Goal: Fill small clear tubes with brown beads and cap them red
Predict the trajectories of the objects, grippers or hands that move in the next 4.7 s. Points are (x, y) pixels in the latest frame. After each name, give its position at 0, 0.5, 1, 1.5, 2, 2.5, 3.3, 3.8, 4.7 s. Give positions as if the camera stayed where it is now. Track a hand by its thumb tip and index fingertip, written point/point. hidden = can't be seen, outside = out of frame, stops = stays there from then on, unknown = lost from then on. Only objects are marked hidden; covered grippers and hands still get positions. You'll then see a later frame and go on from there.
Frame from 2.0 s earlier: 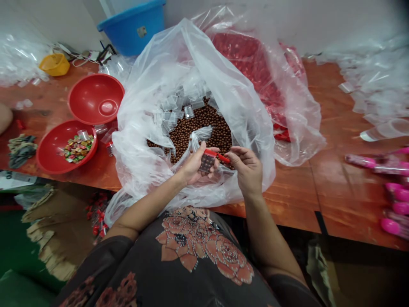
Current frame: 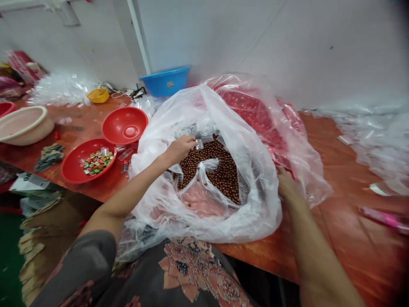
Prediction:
small clear tube: (199, 144) (209, 162) (219, 177) (231, 172) (226, 174) (227, 175) (220, 179) (213, 184) (213, 194)
red plastic cap: hidden (289, 181) (272, 200) (262, 199) (255, 197) (252, 201) (246, 185) (224, 182) (221, 187)
left hand: (188, 146)/(197, 146) (198, 148)/(200, 147) (221, 179)/(221, 179) (235, 177)/(237, 173) (228, 179)/(231, 173) (228, 180)/(231, 174) (222, 186)/(224, 176) (221, 192)/(225, 182) (209, 170)/(222, 176)

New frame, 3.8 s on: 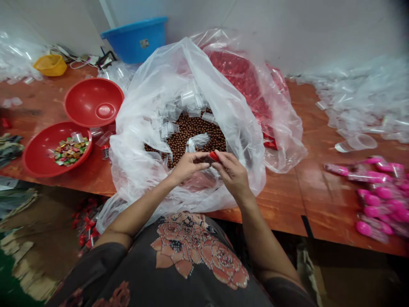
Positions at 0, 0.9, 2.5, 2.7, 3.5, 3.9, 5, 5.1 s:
small clear tube: (203, 159) (204, 170) hidden hidden hidden hidden hidden hidden
small clear tube: hidden hidden hidden (204, 114) (219, 149) (219, 148) (213, 162) (213, 163)
red plastic cap: hidden hidden hidden (264, 143) (260, 168) (251, 168) (229, 150) (223, 152)
left hand: (212, 166)/(216, 156) (199, 146)/(212, 151) (203, 123)/(210, 121) (205, 120)/(211, 120) (219, 152)/(220, 148) (222, 152)/(224, 146) (211, 167)/(215, 158) (211, 168)/(216, 159)
right hand: (213, 164)/(212, 150) (219, 163)/(221, 153) (263, 142)/(259, 140) (262, 147)/(260, 144) (266, 172)/(266, 163) (250, 173)/(253, 165) (227, 157)/(227, 148) (224, 159)/(224, 149)

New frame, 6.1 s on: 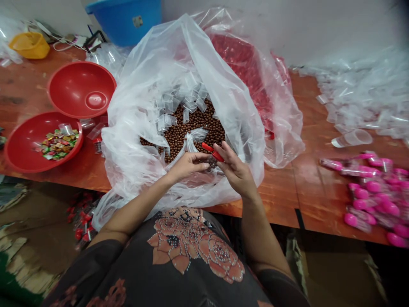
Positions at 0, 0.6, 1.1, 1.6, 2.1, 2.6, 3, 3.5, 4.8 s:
small clear tube: (208, 160) (210, 161) (209, 160) (209, 164) (209, 165) (198, 151) (198, 154) (205, 159) (196, 166)
red plastic cap: (212, 152) (213, 154) (208, 149) (208, 152) (205, 151) (197, 138) (199, 142) (204, 147) (196, 159)
left hand: (211, 167)/(215, 157) (212, 168)/(214, 159) (213, 165)/(214, 157) (212, 153)/(217, 159) (214, 146)/(216, 162) (195, 132)/(209, 135) (202, 140)/(208, 144) (209, 148)/(208, 147) (192, 149)/(201, 148)
right hand: (219, 164)/(223, 141) (222, 166)/(232, 144) (206, 172)/(226, 144) (203, 170)/(216, 143) (201, 169)/(206, 150) (213, 156)/(210, 157) (222, 147)/(224, 139) (211, 160)/(211, 151) (192, 169)/(195, 151)

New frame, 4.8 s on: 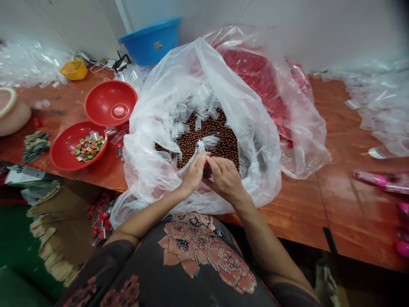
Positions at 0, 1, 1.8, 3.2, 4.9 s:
small clear tube: (207, 171) (191, 173) (118, 154) hidden hidden
red plastic cap: (207, 165) (191, 163) (114, 151) hidden hidden
clear bead tube with red cap: (120, 151) (120, 151) (128, 157) hidden hidden
right hand: (202, 174)/(206, 156) (186, 179)/(191, 162) (181, 190)/(172, 176) (157, 182)/(155, 162) (279, 152)/(275, 147)

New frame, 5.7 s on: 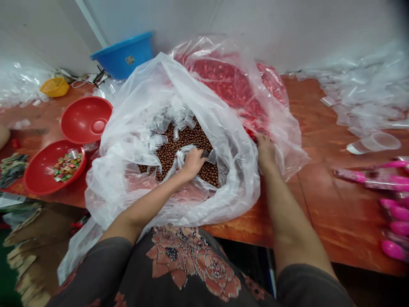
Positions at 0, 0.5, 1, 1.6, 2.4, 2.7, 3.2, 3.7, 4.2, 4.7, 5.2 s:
small clear tube: (206, 155) (206, 152) (193, 159) (194, 171) (195, 178) (196, 179) (188, 187) (186, 188) (166, 177) (156, 174) (154, 174)
red plastic cap: hidden (261, 145) (278, 155) (206, 165) (195, 169) (197, 168) (185, 175) (186, 178) (163, 173) hidden hidden
small clear tube: hidden (210, 164) (210, 164) (210, 164) (210, 164) (210, 164) (210, 164) (210, 164) (210, 164) (210, 164) (199, 158)
left hand: (206, 158)/(205, 156) (209, 154)/(209, 148) (197, 163)/(198, 155) (199, 177)/(202, 167) (200, 184)/(203, 177) (200, 184)/(202, 175) (177, 159)/(203, 170) (186, 169)/(196, 166) (170, 174)/(175, 171) (159, 172)/(162, 176) (197, 165)/(201, 163)

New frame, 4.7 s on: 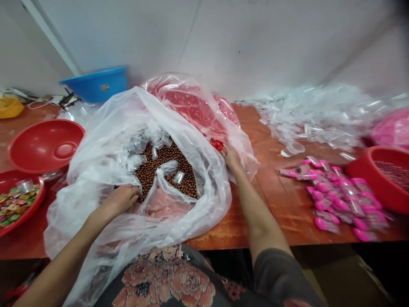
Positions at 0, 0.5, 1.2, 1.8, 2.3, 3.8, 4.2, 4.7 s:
small clear tube: (179, 177) (178, 174) (183, 179) (186, 175) (178, 177) (184, 181) (180, 185) (172, 188)
red plastic cap: hidden hidden (243, 176) (223, 188) (203, 185) (207, 186) (198, 185) (197, 184)
left hand: (139, 193)/(142, 197) (177, 180)/(181, 179) (186, 181)/(186, 180) (187, 177)/(186, 174) (181, 182)/(179, 174) (182, 186)/(181, 177) (177, 191)/(179, 181) (170, 194)/(172, 185)

